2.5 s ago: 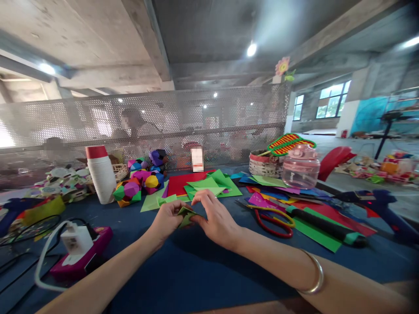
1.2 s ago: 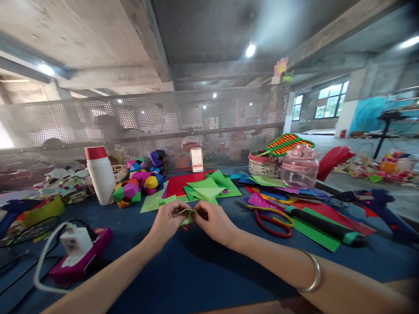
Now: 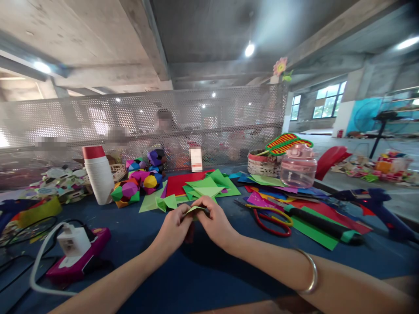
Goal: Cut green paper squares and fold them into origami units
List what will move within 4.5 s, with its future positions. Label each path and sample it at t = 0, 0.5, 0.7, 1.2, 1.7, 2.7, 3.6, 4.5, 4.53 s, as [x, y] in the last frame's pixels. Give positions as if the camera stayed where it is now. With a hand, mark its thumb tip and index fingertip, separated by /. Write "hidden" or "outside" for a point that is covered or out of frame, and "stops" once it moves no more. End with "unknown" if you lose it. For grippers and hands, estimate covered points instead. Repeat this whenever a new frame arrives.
folded green origami unit: [194, 210] [192, 205] [192, 204] [191, 204] [190, 205] [172, 186] [173, 199] stops
left hand: [197, 214]/[194, 221] [193, 207]/[190, 222] [193, 210]/[187, 226] [192, 211]/[186, 223] [193, 216]/[188, 223] [173, 199]/[169, 200] [191, 208]/[180, 223] [194, 208]/[188, 219] [193, 206]/[189, 214]
right hand: [198, 211]/[193, 210] [194, 205]/[195, 214] [195, 209]/[197, 216] [198, 210]/[200, 218] [198, 209]/[196, 215] [203, 206]/[196, 201] [209, 194]/[210, 189] [205, 191]/[206, 187] [205, 191]/[205, 188]

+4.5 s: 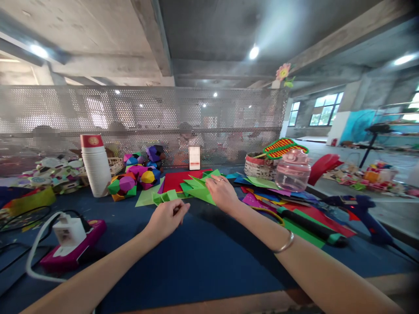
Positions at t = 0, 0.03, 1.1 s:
light green paper square: [205, 184] [204, 184] [180, 212]
left hand: [192, 205]/[185, 215] [191, 203]/[185, 211] [189, 202]/[188, 203]
right hand: [202, 190]/[203, 185] [202, 189]/[202, 187] [193, 226]/[180, 214]

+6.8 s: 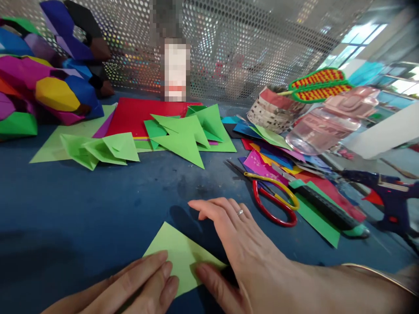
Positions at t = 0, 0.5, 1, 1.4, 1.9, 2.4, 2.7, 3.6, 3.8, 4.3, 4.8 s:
light green paper square: [180, 259] [185, 252] [175, 261] [183, 289] [160, 264] [152, 245] [151, 250] [137, 260] [135, 263] [135, 261] [139, 258]
right hand: [204, 259]/[189, 207] [217, 251]/[190, 219] [188, 250]/[177, 225] [171, 266]/[165, 236] [171, 216]/[176, 218] [170, 220]/[178, 229] [162, 227]/[167, 226] [161, 245]/[178, 253] [160, 250]/[177, 258] [159, 249]/[176, 254] [163, 234]/[178, 241]

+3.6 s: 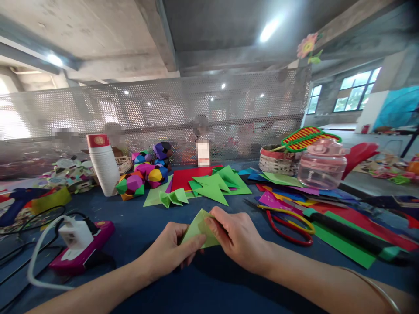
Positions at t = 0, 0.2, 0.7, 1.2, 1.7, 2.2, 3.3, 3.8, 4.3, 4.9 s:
light green paper square: [200, 230] [199, 231] [199, 231] [200, 229] [203, 225] [205, 219] [214, 200] [202, 237] [196, 259] [206, 253]
left hand: [208, 235]/[200, 256] [208, 237]/[198, 265] [208, 240]/[199, 265] [211, 239]/[204, 257] [207, 232]/[192, 254] [203, 228]/[195, 248] [187, 212]/[182, 233] [199, 230]/[200, 236] [205, 243]/[203, 229] [201, 250]/[206, 256]
right hand: [208, 220]/[215, 231] [208, 222]/[215, 232] [208, 222]/[215, 232] [208, 218]/[215, 228] [210, 214]/[216, 224] [213, 209]/[218, 218] [220, 191]/[232, 203] [196, 224]/[206, 243] [201, 224]/[203, 219] [220, 232]/[214, 223]

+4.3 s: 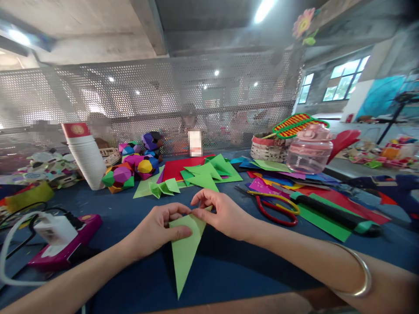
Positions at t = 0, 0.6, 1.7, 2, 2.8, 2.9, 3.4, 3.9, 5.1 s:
light green paper square: [186, 245] [197, 239] [200, 234] [192, 240] [195, 241] [197, 238] [201, 234] [196, 239] [186, 257]
red and yellow scissors: [272, 204] [272, 204] [244, 198] [206, 213] [215, 208] [219, 206] [230, 199] [215, 206] [165, 240]
left hand: [195, 229]/[193, 217] [191, 236]/[197, 241] [196, 252]/[195, 242] [197, 260]/[198, 235] [194, 258]/[198, 227] [192, 259]/[198, 226] [193, 256]/[198, 223] [187, 237]/[199, 229] [176, 236]/[186, 235]
right hand: [191, 212]/[193, 207] [210, 218]/[205, 210] [227, 192]/[229, 185] [190, 196]/[198, 206] [196, 201]/[205, 208] [202, 200]/[210, 207] [213, 193]/[222, 199] [207, 187]/[212, 199] [164, 217]/[173, 244]

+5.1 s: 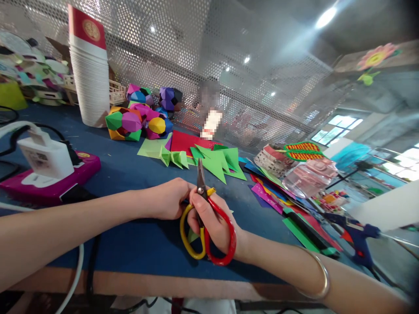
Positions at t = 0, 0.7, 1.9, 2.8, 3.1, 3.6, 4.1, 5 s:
light green paper square: [194, 233] [201, 223] [207, 217] [206, 232] [206, 237] [214, 200] [202, 186] [207, 212]
red and yellow scissors: [206, 220] [236, 205] [272, 216] [281, 217] stops
left hand: [186, 211]/[198, 213] [197, 211]/[208, 215] [197, 200]/[209, 200] [209, 193]/[207, 192] [209, 192]/[205, 191] [228, 214]/[221, 188] [213, 179]/[208, 183] [201, 215]/[217, 195]
right hand: [193, 192]/[194, 221] [221, 183]/[222, 199] [268, 211]/[265, 205] [209, 210]/[208, 201] [211, 214]/[209, 209] [231, 209]/[225, 218] [222, 208]/[216, 205] [226, 216]/[220, 223]

